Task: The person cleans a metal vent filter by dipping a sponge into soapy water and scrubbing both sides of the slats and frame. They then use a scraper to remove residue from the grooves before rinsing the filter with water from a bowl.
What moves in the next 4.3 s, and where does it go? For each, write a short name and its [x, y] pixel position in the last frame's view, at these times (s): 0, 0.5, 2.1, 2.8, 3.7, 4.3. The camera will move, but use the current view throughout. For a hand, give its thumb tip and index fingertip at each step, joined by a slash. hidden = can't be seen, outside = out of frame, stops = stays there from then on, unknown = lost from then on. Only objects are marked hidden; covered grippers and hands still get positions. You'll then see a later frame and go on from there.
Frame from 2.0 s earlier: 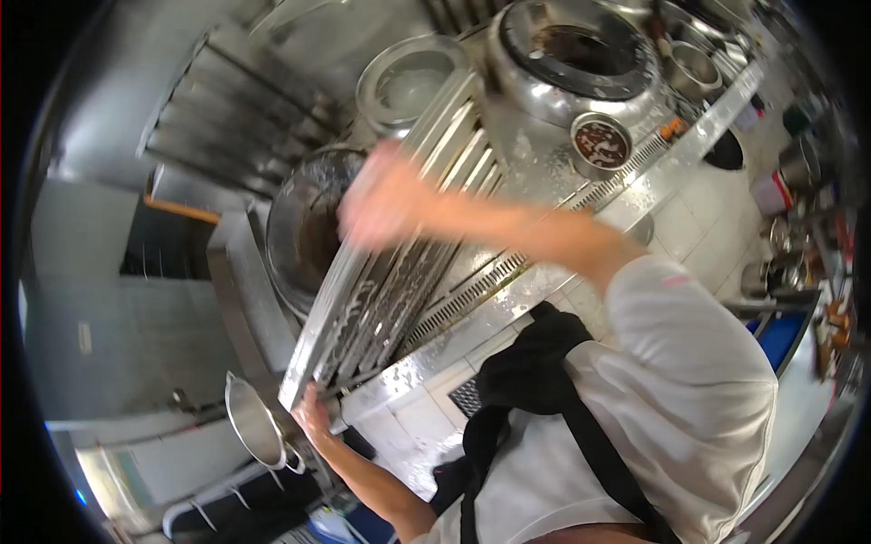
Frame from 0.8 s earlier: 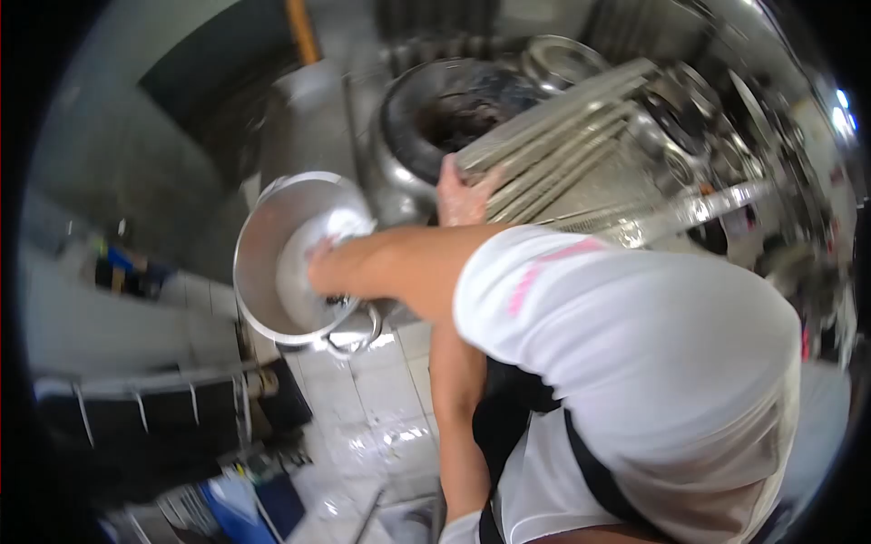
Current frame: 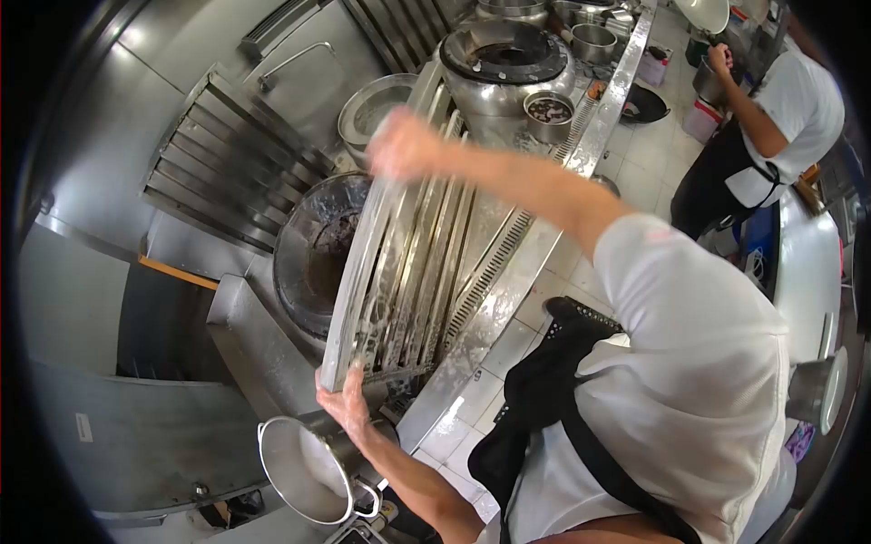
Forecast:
slatted metal vent filter: [404, 252] [420, 227] [483, 159] [448, 110] [425, 132] [424, 138]
green and grey sponge: [381, 152] hidden [516, 92] outside [432, 7] hidden
left hand: [358, 364]/[342, 358] [354, 364]/[335, 365] [440, 229]/[408, 210] [388, 155]/[359, 168] [339, 158]/[292, 166] [342, 171]/[299, 173]
right hand: [379, 180]/[388, 173] [423, 108]/[424, 112] [514, 78]/[502, 75] outside [394, 4]/[401, 10] [390, 9]/[396, 15]

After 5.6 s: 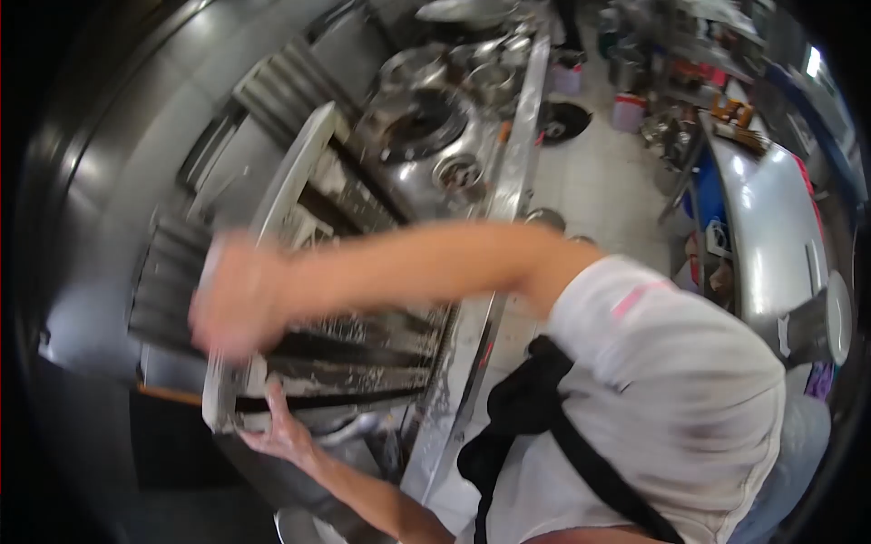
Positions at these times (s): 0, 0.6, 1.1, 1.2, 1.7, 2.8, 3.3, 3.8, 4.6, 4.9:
slatted metal vent filter: [333, 292] [347, 235] [355, 248] [351, 246] [317, 276] [386, 316] [384, 338] [376, 411] [365, 397] [338, 331]
green and grey sponge: hidden [312, 127] [307, 157] [366, 213] hidden [313, 374] [404, 165] outside [242, 495] [470, 236]
left hand: [268, 385]/[232, 389] [279, 219]/[246, 241] [294, 188]/[252, 221] [287, 193]/[247, 225] [182, 318]/[181, 350] [310, 473]/[317, 462] [322, 472]/[331, 464] [356, 462]/[343, 451] [333, 448]/[327, 440] [246, 355]/[251, 363]
right hand: [230, 325]/[237, 312] [317, 90]/[308, 121] [320, 137]/[317, 148] [367, 195]/[360, 200] [327, 174]/[334, 189] [329, 389]/[333, 383] [390, 143]/[387, 148] outside [269, 501]/[250, 479] [473, 247]/[467, 228]

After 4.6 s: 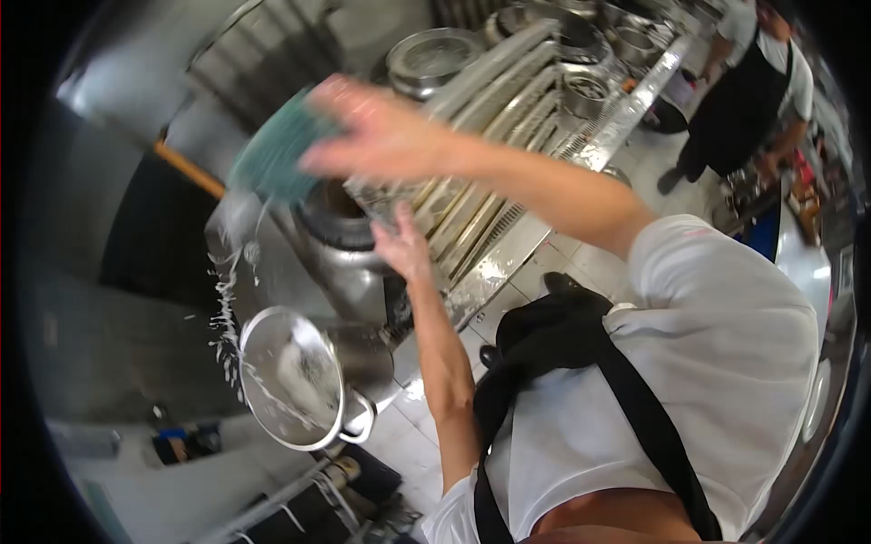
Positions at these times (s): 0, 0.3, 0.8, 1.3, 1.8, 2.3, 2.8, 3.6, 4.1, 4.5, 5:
slatted metal vent filter: [476, 156] [504, 70] [509, 26] [506, 32] [493, 32] [502, 27] [501, 33] [491, 32] [507, 29] [494, 27] [505, 24]
green and grey sponge: [283, 150] [608, 95] [578, 73] outside outside outside outside outside [504, 23] outside outside
left hand: [402, 201]/[385, 204] [425, 18]/[396, 47] outside outside outside outside outside outside outside outside outside
right hand: [325, 170]/[316, 134] [610, 102]/[605, 91] [585, 79]/[580, 76] outside [513, 7]/outside [543, 15]/outside outside outside [505, 32]/[498, 11] outside outside

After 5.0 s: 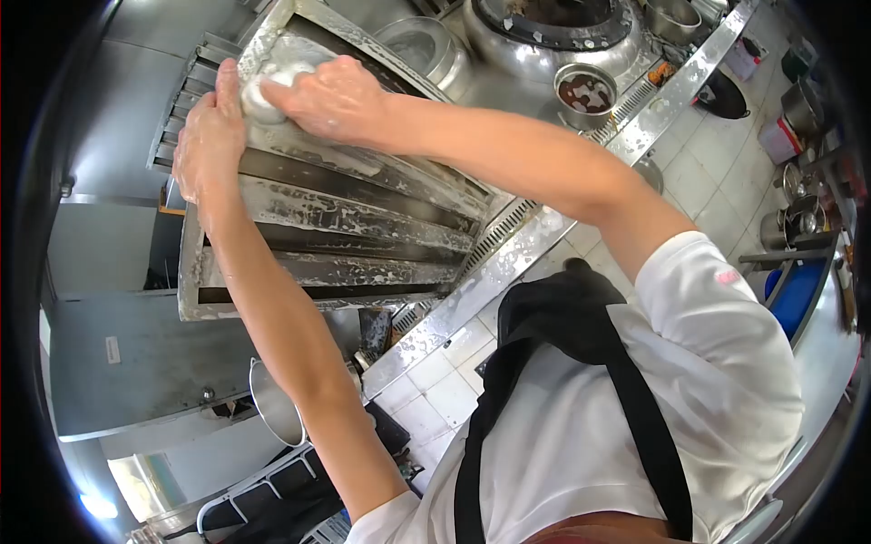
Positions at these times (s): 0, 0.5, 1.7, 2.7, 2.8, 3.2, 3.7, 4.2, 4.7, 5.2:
slatted metal vent filter: [338, 184] [343, 180] [353, 171] [378, 178] [371, 181] [348, 179] [337, 166] [348, 172] [337, 168] [341, 158]
green and grey sponge: [269, 92] [334, 115] [458, 182] [336, 122] [332, 121] [380, 146] [276, 98] [293, 102] [272, 104] [263, 79]
left hand: [234, 62]/[218, 98] [236, 66]/[218, 102] [272, 65]/[206, 88] [300, 38]/[229, 100] [287, 48]/[221, 106] [250, 69]/[208, 110] [270, 54]/[214, 90] [256, 63]/[213, 93] [223, 72]/[194, 109] [230, 50]/[213, 82]
right hand: [308, 102]/[286, 93] [353, 136]/[343, 114] [471, 187]/[465, 181] [390, 150]/[370, 145] [379, 148]/[358, 139] [408, 157]/[394, 157] [326, 124]/[305, 126] [335, 127]/[302, 103] [323, 112]/[288, 103] [307, 95]/[274, 75]

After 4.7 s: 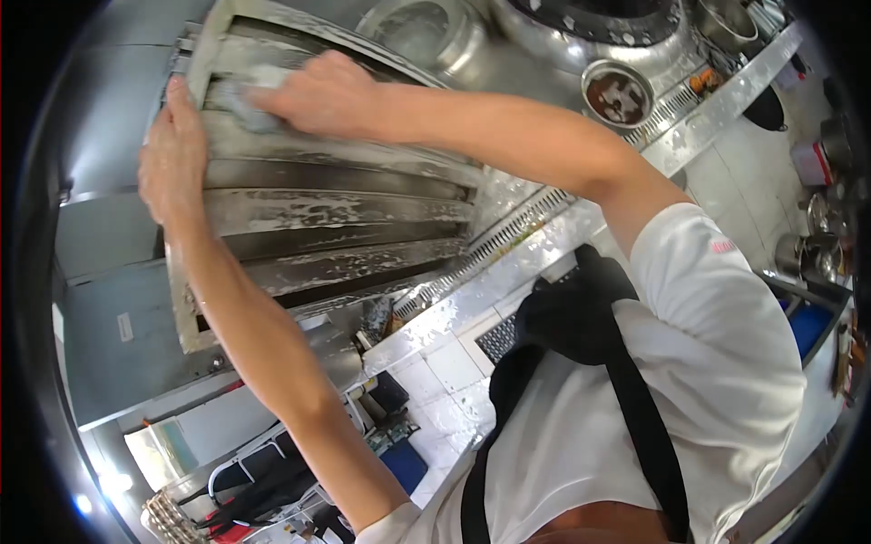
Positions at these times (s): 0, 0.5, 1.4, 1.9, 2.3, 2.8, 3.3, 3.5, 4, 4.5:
slatted metal vent filter: [327, 170] [326, 167] [361, 158] [272, 269] [270, 336] [275, 348] [217, 316] [259, 246] [258, 305] [253, 321]
green and grey sponge: [248, 105] [231, 81] [474, 170] [446, 286] [268, 404] [316, 371] [287, 368] [389, 315] [191, 303] [188, 269]
left hand: [184, 81]/[165, 117] [182, 63]/[178, 91] [212, 53]/[199, 46] [190, 285]/[188, 295] [209, 310]/[209, 309] [193, 331]/[191, 314] [191, 321]/[178, 290] [189, 303]/[172, 278] [176, 331]/[150, 305] [172, 319]/[140, 291]
right hand: [307, 109]/[267, 100] [285, 94]/[244, 74] [487, 175]/[477, 169] [464, 273]/[441, 272] [274, 396]/[269, 393] [320, 364]/[321, 358] [301, 375]/[282, 359] [394, 330]/[377, 301] [211, 292]/[179, 309] [225, 279]/[215, 271]

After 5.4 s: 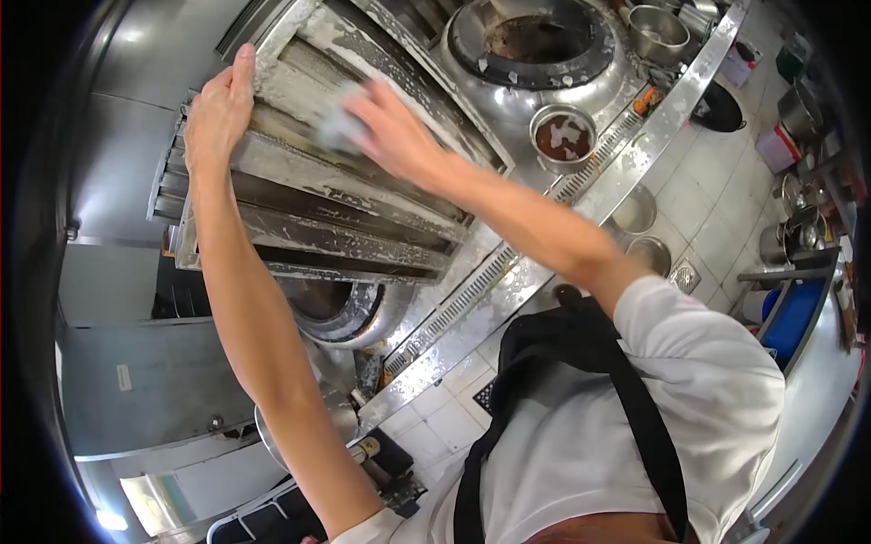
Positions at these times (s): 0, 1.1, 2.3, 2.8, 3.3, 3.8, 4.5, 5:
slatted metal vent filter: [347, 156] [347, 178] [323, 186] [335, 189] [328, 179] [322, 187] [329, 190] [267, 243]
green and grey sponge: [340, 122] [468, 212] [404, 195] [340, 168] [420, 208] [285, 134] [459, 232] [462, 279]
left hand: [250, 49]/[240, 74] [241, 73]/[235, 76] [231, 121]/[204, 141] [236, 124]/[207, 134] [240, 117]/[205, 134] [238, 112]/[215, 140] [242, 119]/[219, 133] [218, 223]/[205, 228]
right hand: [350, 138]/[347, 118] [475, 213]/[467, 202] [415, 204]/[406, 193] [354, 171]/[340, 167] [428, 203]/[415, 202] [317, 139]/[289, 131] [468, 226]/[460, 225] [474, 277]/[457, 271]

